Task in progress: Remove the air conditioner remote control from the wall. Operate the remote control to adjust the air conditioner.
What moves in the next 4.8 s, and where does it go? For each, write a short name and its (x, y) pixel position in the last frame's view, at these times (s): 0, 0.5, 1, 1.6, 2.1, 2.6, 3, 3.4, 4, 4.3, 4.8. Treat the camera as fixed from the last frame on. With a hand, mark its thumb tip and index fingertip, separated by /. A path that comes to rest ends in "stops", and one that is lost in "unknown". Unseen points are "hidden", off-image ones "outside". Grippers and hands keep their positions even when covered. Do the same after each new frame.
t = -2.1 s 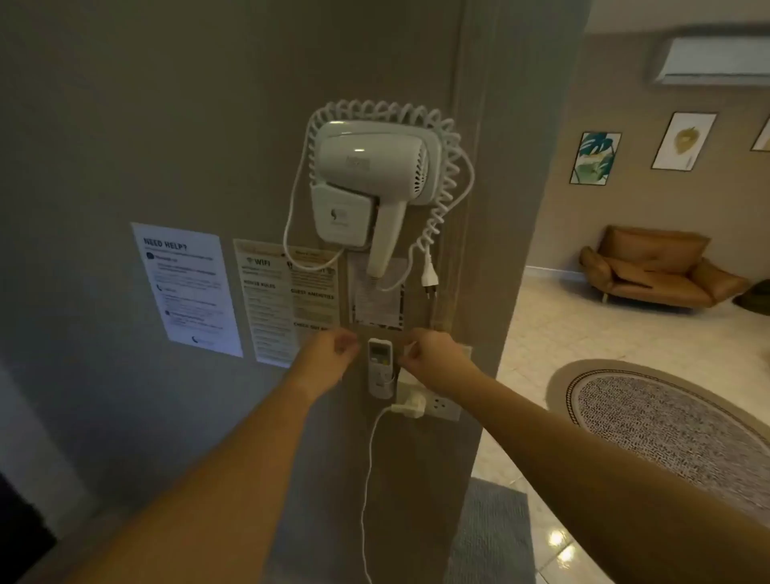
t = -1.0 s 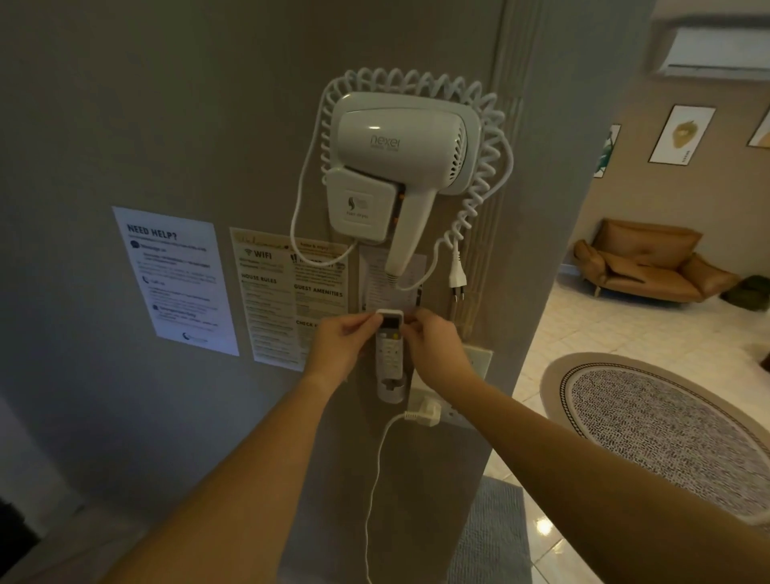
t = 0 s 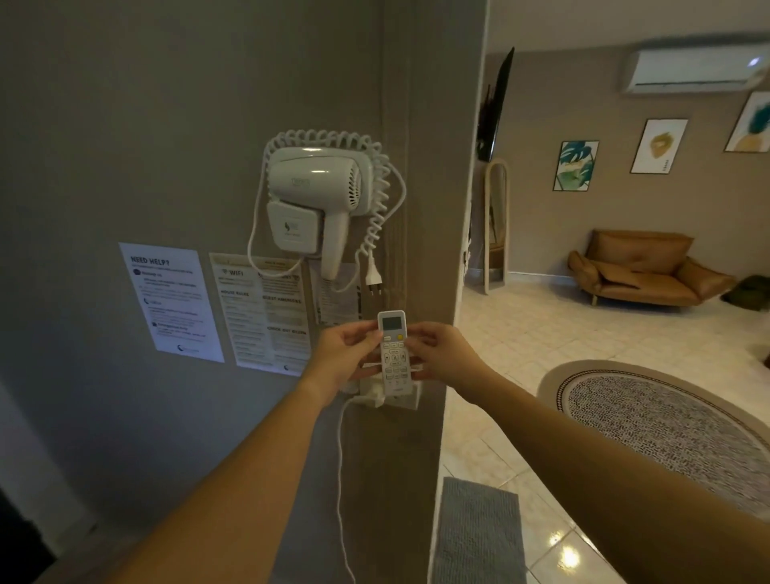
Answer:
white air conditioner remote control: (395, 353) (547, 336) outside outside outside outside outside outside outside outside outside
left hand: (381, 336)/(384, 325) (535, 311)/(530, 305) (760, 299)/(755, 289) outside outside outside outside outside outside outside outside
right hand: (408, 341)/(400, 336) (565, 322)/(551, 314) outside outside outside outside outside outside outside outside outside

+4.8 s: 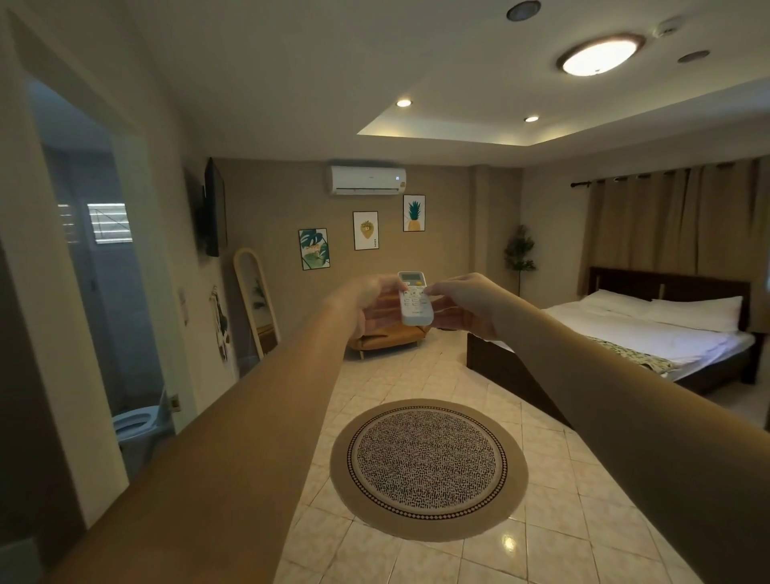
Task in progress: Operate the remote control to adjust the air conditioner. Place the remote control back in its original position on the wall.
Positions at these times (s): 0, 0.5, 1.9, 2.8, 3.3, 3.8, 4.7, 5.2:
white air conditioner remote control: (415, 297) (411, 300) (415, 305) (419, 315) (419, 344) (364, 374) (66, 501) outside
left hand: (407, 290)/(405, 295) (406, 292)/(403, 298) (405, 303)/(406, 290) (410, 314)/(410, 301) (408, 344)/(407, 331) (352, 377)/(353, 356) (36, 509)/(50, 478) outside
right hand: (422, 293)/(425, 297) (421, 296)/(422, 301) (431, 305)/(424, 295) (435, 314)/(428, 306) (433, 343)/(426, 335) (380, 370)/(370, 359) (86, 490)/(91, 467) outside

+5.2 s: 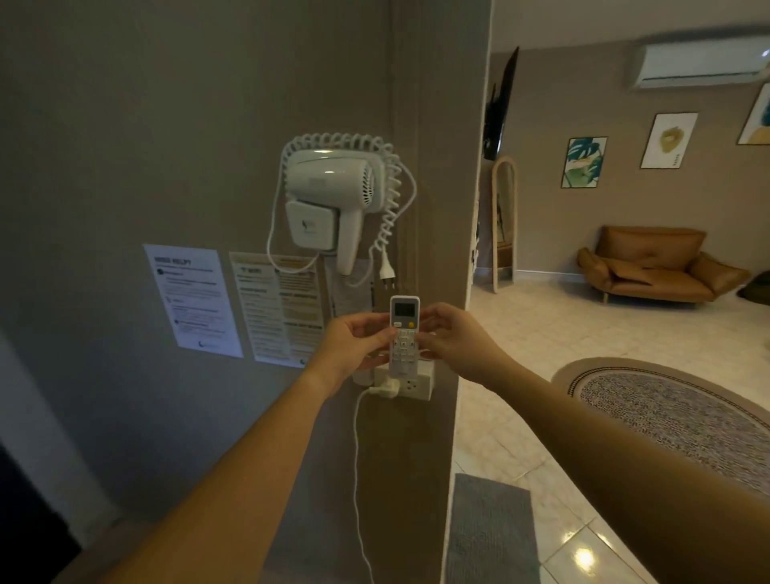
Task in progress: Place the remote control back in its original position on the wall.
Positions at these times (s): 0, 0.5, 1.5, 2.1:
white air conditioner remote control: (404, 337) (366, 342) (356, 347) (355, 354)
left hand: (393, 334)/(392, 321) (358, 340)/(358, 325) (351, 347)/(352, 334) (347, 331)/(349, 335)
right hand: (414, 335)/(416, 323) (377, 339)/(378, 326) (362, 343)/(363, 335) (364, 337)/(363, 337)

